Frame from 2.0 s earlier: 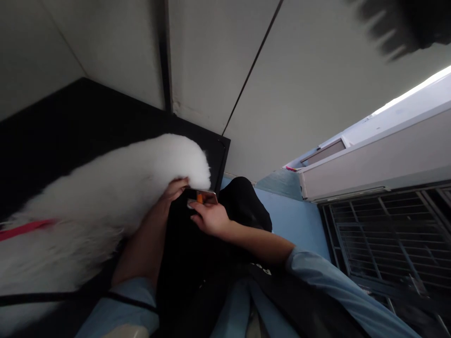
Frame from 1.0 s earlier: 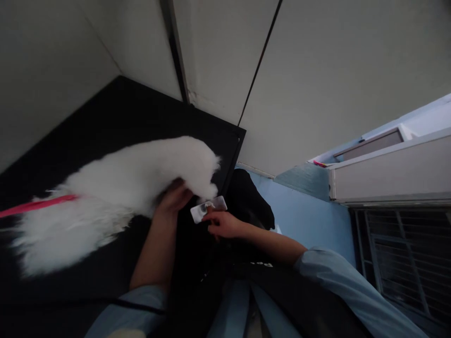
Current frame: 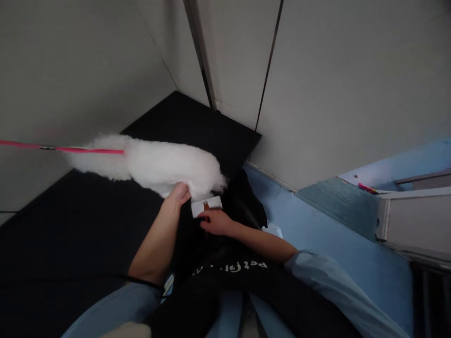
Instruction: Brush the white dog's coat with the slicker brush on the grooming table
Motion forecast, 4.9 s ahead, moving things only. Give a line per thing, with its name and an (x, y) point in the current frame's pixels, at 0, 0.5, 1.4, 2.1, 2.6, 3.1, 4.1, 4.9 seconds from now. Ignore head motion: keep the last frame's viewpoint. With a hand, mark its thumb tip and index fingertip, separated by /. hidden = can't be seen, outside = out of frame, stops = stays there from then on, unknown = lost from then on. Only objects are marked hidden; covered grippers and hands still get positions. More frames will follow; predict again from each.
slicker brush with wooden handle: (206, 208) (181, 204) (200, 211) (168, 231) (183, 209) (195, 194) (221, 193) (223, 203)
fluffy white dog: (156, 164) (157, 165) (146, 186) (150, 180) (148, 177) (152, 175) (149, 184) (145, 183)
left hand: (197, 173)/(198, 172) (168, 185)/(174, 185) (154, 231)/(171, 234) (147, 225)/(160, 241) (156, 223)/(154, 234) (198, 204)/(192, 205) (204, 220)/(204, 221) (204, 193)/(218, 191)
right hand: (201, 220)/(195, 214) (190, 229)/(180, 223) (205, 228)/(197, 221) (170, 227)/(171, 225) (187, 196)/(189, 193) (194, 193)/(197, 190) (220, 192)/(222, 192) (237, 191)/(238, 191)

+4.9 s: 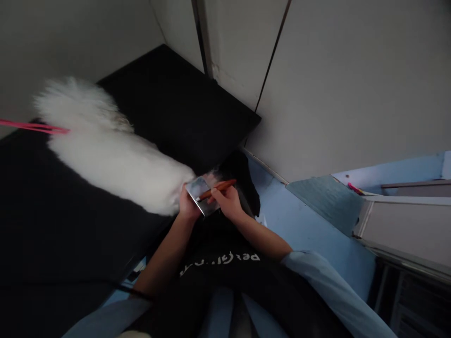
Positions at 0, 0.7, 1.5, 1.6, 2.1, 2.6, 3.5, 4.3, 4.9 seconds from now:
slicker brush with wooden handle: (209, 193) (228, 185) (265, 187) (284, 190) (245, 192) (289, 193) (242, 182) (225, 185) (234, 182)
fluffy white dog: (113, 160) (108, 153) (125, 154) (123, 153) (134, 159) stops
left hand: (188, 179)/(205, 178) (188, 173)/(208, 169) (206, 167)/(220, 163) (208, 167)/(222, 164) (217, 166)/(233, 168) (217, 167)/(233, 166) (220, 200)/(221, 196) (208, 182)/(216, 181) (203, 172)/(218, 169)
right hand: (226, 181)/(227, 181) (244, 181)/(245, 183) (265, 186)/(264, 188) (274, 190)/(273, 192) (258, 190)/(259, 191) (278, 191)/(277, 193) (238, 176)/(240, 178) (238, 180)/(240, 181) (245, 177)/(247, 176)

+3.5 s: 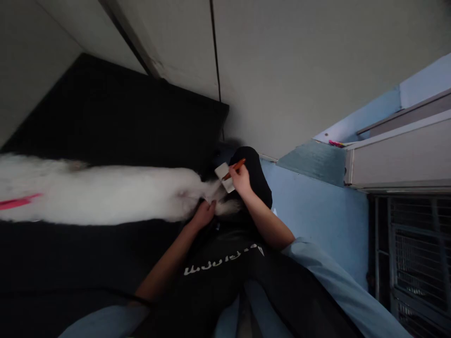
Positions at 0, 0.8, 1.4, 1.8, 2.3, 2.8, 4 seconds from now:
slicker brush with wooden handle: (229, 174) (214, 183) (222, 177) (222, 178) (253, 151) (236, 162) (257, 153)
fluffy white dog: (102, 194) (104, 192) (105, 194) (108, 195) (112, 196) (113, 197) (117, 193)
left hand: (216, 199)/(215, 195) (196, 186)/(205, 182) (187, 179)/(202, 170) (191, 178)/(205, 170) (192, 174)/(203, 167) (200, 172)/(209, 168) (198, 172)/(208, 164)
right hand: (223, 169)/(226, 171) (225, 173)/(227, 174) (230, 168)/(232, 166) (234, 165)/(236, 164) (242, 156)/(243, 157) (236, 158)/(236, 156) (245, 161)/(246, 158)

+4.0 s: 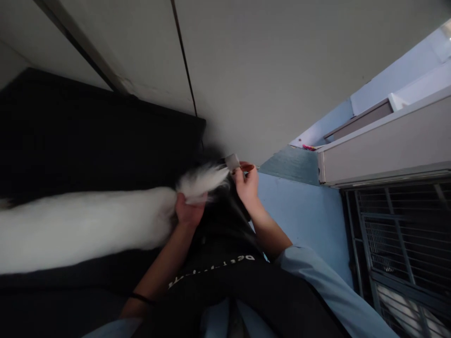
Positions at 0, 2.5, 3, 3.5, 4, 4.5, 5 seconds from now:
slicker brush with wooden handle: (237, 166) (210, 182) (189, 199) (220, 174) (226, 173) (209, 185) (162, 219)
fluffy white dog: (78, 228) hidden hidden (51, 229) (55, 230) (52, 231) (60, 236)
right hand: (226, 175)/(227, 172) (213, 181)/(213, 182) (204, 187)/(206, 186) (215, 177)/(217, 178) (220, 176)/(222, 179) (216, 179)/(217, 181) (159, 206)/(162, 203)

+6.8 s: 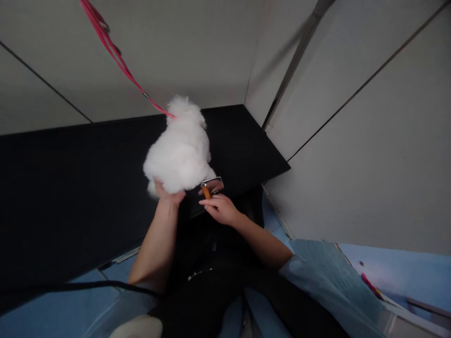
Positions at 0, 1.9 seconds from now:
slicker brush with wooden handle: (207, 192) (169, 198)
right hand: (208, 213)/(200, 211) (172, 214)/(173, 217)

